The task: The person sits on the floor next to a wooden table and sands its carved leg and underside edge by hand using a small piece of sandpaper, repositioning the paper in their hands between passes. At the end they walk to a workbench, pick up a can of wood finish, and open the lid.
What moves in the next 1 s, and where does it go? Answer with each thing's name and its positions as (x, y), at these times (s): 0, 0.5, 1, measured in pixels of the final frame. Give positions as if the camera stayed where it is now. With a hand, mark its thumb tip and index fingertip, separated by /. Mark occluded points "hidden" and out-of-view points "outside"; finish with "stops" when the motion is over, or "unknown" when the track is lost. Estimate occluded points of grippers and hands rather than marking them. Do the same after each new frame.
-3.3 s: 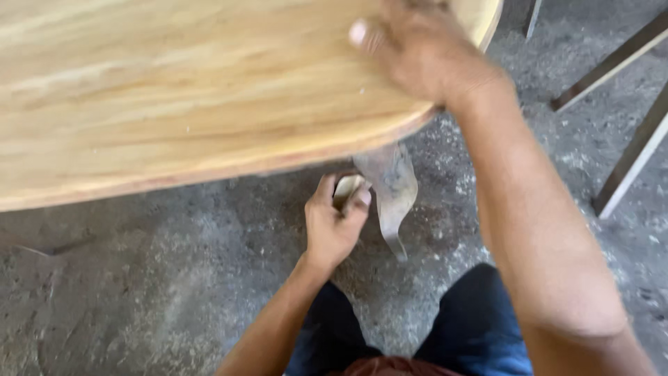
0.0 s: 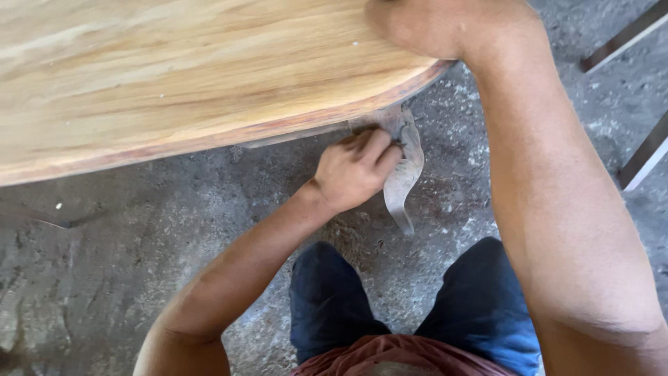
small folded piece of sandpaper: hidden (370, 147) (356, 197)
left hand: (383, 159)/(385, 156) (380, 148)/(369, 146) (361, 198)/(362, 196)

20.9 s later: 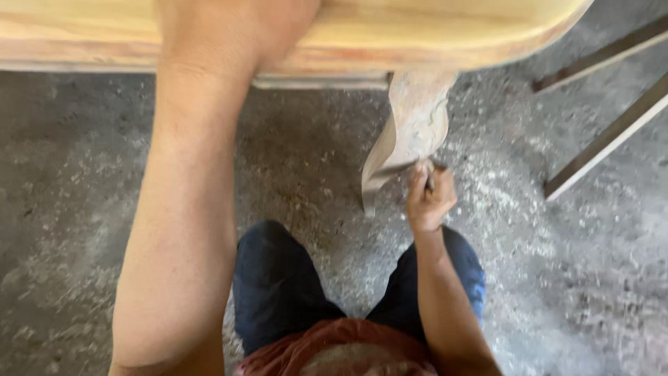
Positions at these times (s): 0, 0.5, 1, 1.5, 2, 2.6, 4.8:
small folded piece of sandpaper: (428, 172) (456, 138) (436, 165) (405, 196) (395, 222) outside hidden
right hand: (427, 159)/(428, 162) (444, 138)/(455, 139) (421, 167)/(439, 168) (394, 198)/(401, 192) (409, 214)/(402, 208) (488, 35)/outside (455, 136)/(426, 148)

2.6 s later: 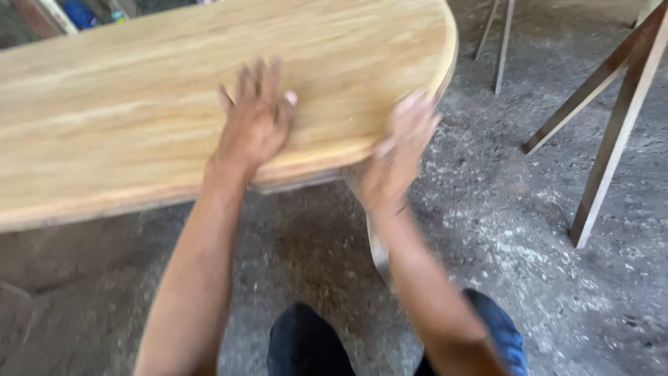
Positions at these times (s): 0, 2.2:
left hand: (290, 91)/(274, 52) (322, 126)/(306, 83)
right hand: (384, 142)/(398, 103) (431, 205)/(415, 218)

